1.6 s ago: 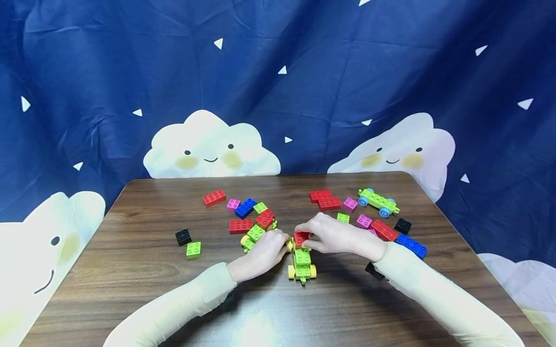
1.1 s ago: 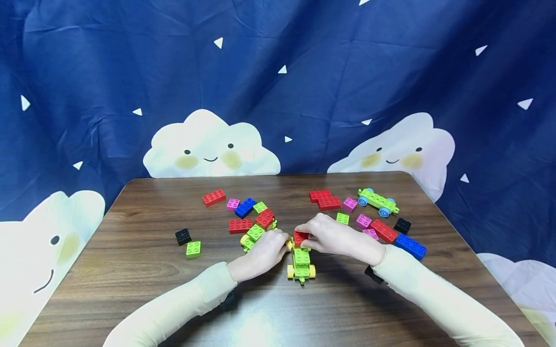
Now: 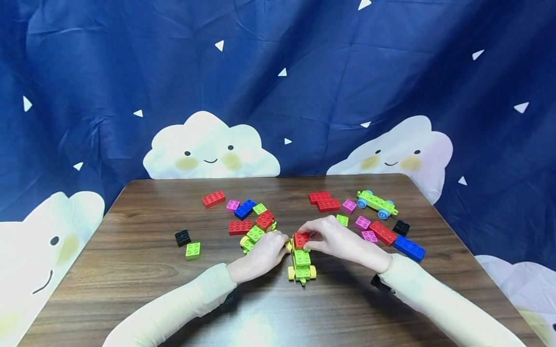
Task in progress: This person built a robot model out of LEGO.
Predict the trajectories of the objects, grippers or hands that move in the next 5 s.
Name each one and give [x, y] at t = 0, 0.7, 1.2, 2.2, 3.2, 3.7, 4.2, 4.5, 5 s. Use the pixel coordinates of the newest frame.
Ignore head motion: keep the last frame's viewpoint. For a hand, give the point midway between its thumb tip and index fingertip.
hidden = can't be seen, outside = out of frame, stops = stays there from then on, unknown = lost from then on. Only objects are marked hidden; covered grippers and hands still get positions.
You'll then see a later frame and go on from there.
left hand: [293, 247] [294, 247] [293, 247] [293, 247] [297, 246] [300, 240] [304, 242] [305, 241] [304, 234]
right hand: [307, 240] [306, 240] [306, 240] [306, 240] [311, 240] [314, 238] [351, 240] [357, 246] [353, 250]

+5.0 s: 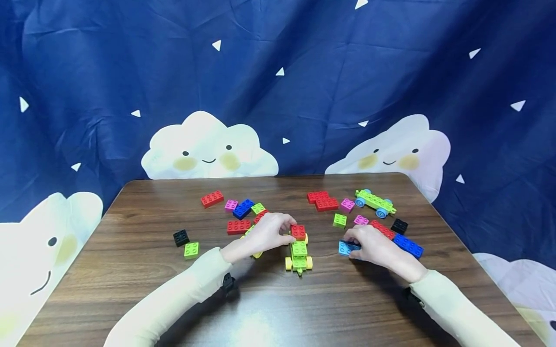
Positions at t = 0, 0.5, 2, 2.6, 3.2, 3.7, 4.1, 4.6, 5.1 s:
small square red brick: [298, 231] [298, 226] [300, 208] [299, 202] stops
green car base with yellow wheels: [299, 252] [298, 246] [300, 226] [299, 219] stops
light blue flat brick: [350, 249] [347, 253] [305, 264] [296, 266] stops
left hand: [302, 233] [302, 227] [303, 209] [303, 203] [298, 196] [264, 202] [246, 222] [245, 226] [242, 220]
right hand: [351, 249] [353, 255] [318, 265] [308, 268] stops

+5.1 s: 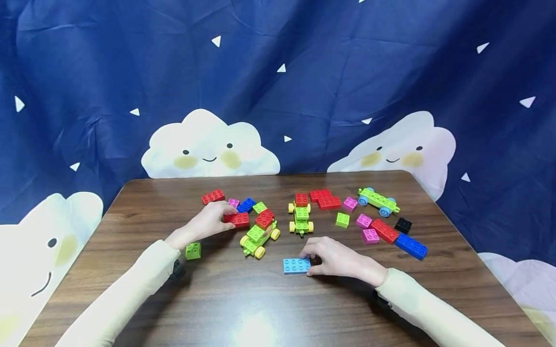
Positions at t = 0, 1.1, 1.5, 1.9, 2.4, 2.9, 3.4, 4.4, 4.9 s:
long red brick: [236, 221] [261, 258] [275, 261] [279, 262] stops
left hand: [244, 220] [268, 257] [283, 262] [286, 263] [288, 264] [285, 266] [285, 267] [293, 263] [290, 265]

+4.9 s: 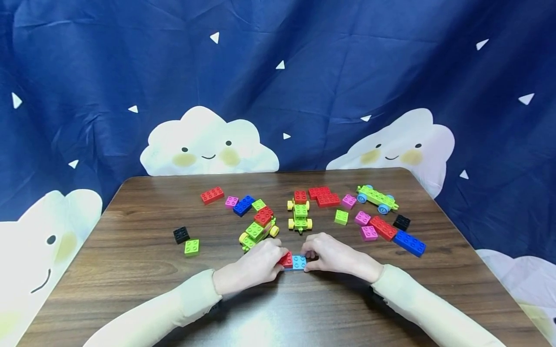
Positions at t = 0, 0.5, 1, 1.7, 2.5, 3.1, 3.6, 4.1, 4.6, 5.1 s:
long red brick: [383, 227] [383, 227] [383, 227] [383, 227] [383, 227] [382, 228] [379, 218] [330, 236] [308, 256] [305, 258]
right hand: [310, 264] [309, 264] [310, 264] [310, 263] [372, 208] [384, 226] [380, 216] [334, 235] [312, 256] [304, 258]

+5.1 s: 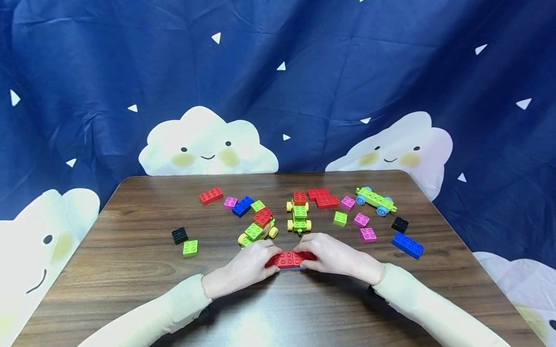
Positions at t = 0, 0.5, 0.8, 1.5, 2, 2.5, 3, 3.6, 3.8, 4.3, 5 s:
light blue flat brick: [294, 269] [294, 269] [294, 269] [294, 269] [294, 269] [294, 269] [291, 269] [290, 272] [290, 272] [293, 273] [298, 258]
long red brick: [279, 260] [279, 259] [280, 259] [281, 259] [281, 259] [278, 261] [279, 261] [278, 262] [278, 263] [281, 264] [286, 248]
long red brick: [305, 259] [303, 259] [303, 259] [303, 259] [303, 259] [302, 259] [303, 260] [302, 261] [303, 260] [304, 260] [312, 246]
green yellow-wheeled car with red brick on top: [256, 229] [256, 229] [256, 229] [256, 229] [256, 229] [256, 229] [256, 229] [255, 240] [254, 240] [256, 247] [257, 248]
left hand: [286, 260] [286, 260] [286, 261] [286, 263] [285, 263] [288, 239] [275, 219] [270, 219] [267, 221] [267, 227] [265, 228]
right hand: [304, 259] [304, 261] [305, 260] [303, 260] [303, 260] [303, 261] [303, 260] [303, 261] [303, 261] [306, 260] [311, 246]

